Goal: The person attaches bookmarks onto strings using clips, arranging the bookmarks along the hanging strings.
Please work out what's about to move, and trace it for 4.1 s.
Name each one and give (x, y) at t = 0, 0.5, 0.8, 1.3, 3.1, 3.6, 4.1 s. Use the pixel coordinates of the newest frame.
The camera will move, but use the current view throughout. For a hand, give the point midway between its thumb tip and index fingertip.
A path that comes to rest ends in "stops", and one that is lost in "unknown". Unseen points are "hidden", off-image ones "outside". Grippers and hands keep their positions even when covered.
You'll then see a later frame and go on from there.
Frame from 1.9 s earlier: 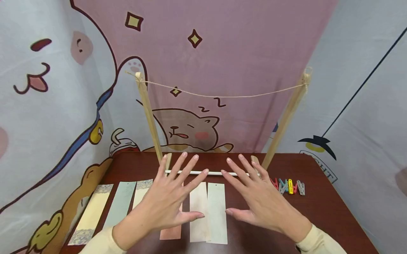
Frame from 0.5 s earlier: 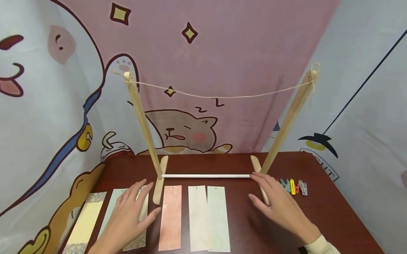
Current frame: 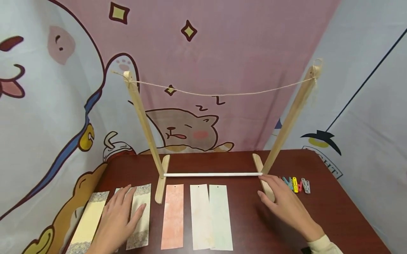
red clip: (279, 184) (279, 184) (279, 184) (279, 184) hidden (279, 183) (275, 177)
left hand: (145, 197) (123, 208) (114, 213) (107, 217) (91, 233) unknown
right hand: (263, 186) (272, 185) (280, 186) (285, 187) (281, 192) (280, 181) (278, 177)

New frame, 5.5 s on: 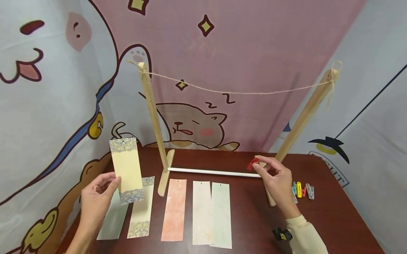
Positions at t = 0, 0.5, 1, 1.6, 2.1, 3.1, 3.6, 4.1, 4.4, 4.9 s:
yellow bookmark with blue patterned ends: (127, 170) (139, 165) (144, 158) (151, 147) (157, 138) (163, 127) (165, 125) (165, 122) (165, 122) (165, 118)
red clip: (252, 164) (242, 157) (230, 147) (216, 135) (207, 127) (185, 106) (179, 93) (173, 85) (170, 78) (165, 72)
left hand: (122, 177) (134, 171) (140, 163) (146, 153) (152, 145) (158, 134) (160, 131) (160, 128) (160, 127) (159, 125)
right hand: (260, 162) (249, 155) (236, 144) (222, 132) (215, 124) (191, 101) (184, 87) (179, 77) (175, 69) (170, 63)

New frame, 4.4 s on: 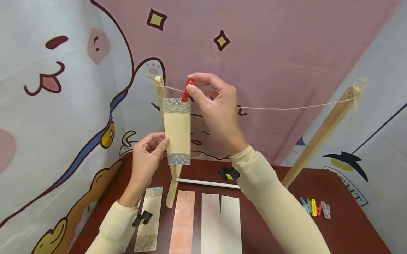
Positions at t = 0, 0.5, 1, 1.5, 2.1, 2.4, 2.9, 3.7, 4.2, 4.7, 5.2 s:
red clip: (187, 91) (183, 85) (180, 82) (177, 85) (174, 92) stops
left hand: (172, 138) (172, 135) (172, 133) (170, 132) (168, 135) (169, 136) (167, 140) (163, 152) (159, 163) (161, 171) (155, 178)
right hand: (192, 82) (187, 76) (185, 72) (179, 76) (175, 84) (177, 86) (187, 98) (210, 121) (238, 139) (251, 150) (266, 164)

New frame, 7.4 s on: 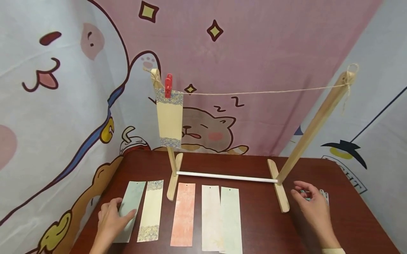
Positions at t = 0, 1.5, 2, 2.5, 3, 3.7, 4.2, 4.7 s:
sage green bookmark: (129, 209) (130, 210) (127, 214) (124, 213) (134, 204) (147, 201) (154, 200) (164, 195)
gray clip: hidden (304, 196) (305, 197) (302, 198) (302, 198) (301, 188) (298, 181) (290, 173)
left hand: (131, 207) (126, 216) (125, 216) (121, 211) (131, 205) (145, 200) (151, 200) (161, 196)
right hand: (299, 187) (311, 196) (314, 199) (311, 200) (309, 194) (308, 184) (304, 177) (296, 169)

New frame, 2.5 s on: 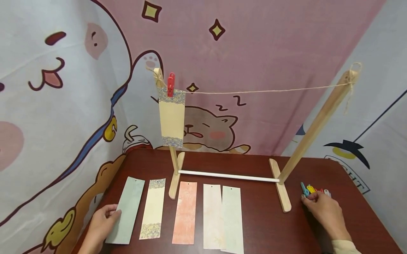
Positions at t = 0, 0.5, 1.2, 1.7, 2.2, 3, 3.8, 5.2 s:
sage green bookmark: (127, 210) (137, 200) (150, 196) (157, 196) (167, 191) (176, 180) (187, 169) (194, 150)
gray clip: (304, 198) (304, 197) (303, 188) (300, 180) (292, 172) (280, 163) (270, 151) (247, 126)
left hand: (124, 209) (133, 203) (147, 199) (153, 198) (163, 195) (172, 185) (181, 174) (188, 156)
right hand: (313, 200) (311, 194) (310, 184) (306, 177) (298, 168) (288, 159) (279, 148) (255, 124)

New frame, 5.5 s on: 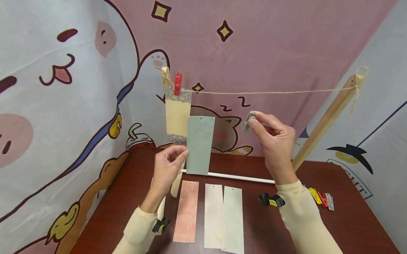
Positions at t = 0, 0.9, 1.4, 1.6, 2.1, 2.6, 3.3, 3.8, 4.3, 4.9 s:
sage green bookmark: (200, 145) (198, 137) (199, 134) (200, 133) (199, 130) (198, 129) (197, 127) (196, 129) (199, 132) (199, 132)
gray clip: (248, 121) (226, 103) (219, 93) (218, 89) (211, 85) (205, 84) (201, 88) (200, 94) (202, 98) (202, 98)
left hand: (192, 152) (192, 144) (193, 141) (194, 139) (194, 136) (194, 135) (193, 133) (191, 135) (180, 152) (169, 164)
right hand: (256, 117) (234, 97) (227, 86) (225, 83) (219, 76) (213, 75) (206, 80) (209, 87) (219, 106) (228, 117)

